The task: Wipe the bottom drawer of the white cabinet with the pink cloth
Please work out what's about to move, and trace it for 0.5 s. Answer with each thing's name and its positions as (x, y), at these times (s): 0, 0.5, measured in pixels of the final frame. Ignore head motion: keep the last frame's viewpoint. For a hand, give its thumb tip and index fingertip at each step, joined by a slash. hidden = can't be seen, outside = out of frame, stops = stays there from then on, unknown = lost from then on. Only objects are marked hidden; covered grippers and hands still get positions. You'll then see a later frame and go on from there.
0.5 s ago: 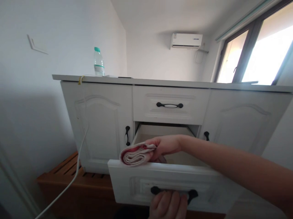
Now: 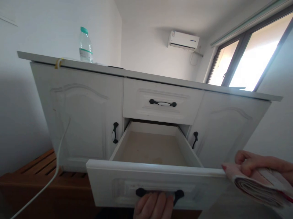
white drawer with black handle: (158, 182) (159, 162)
left hand: (168, 198)/(170, 197) (162, 180)/(167, 175)

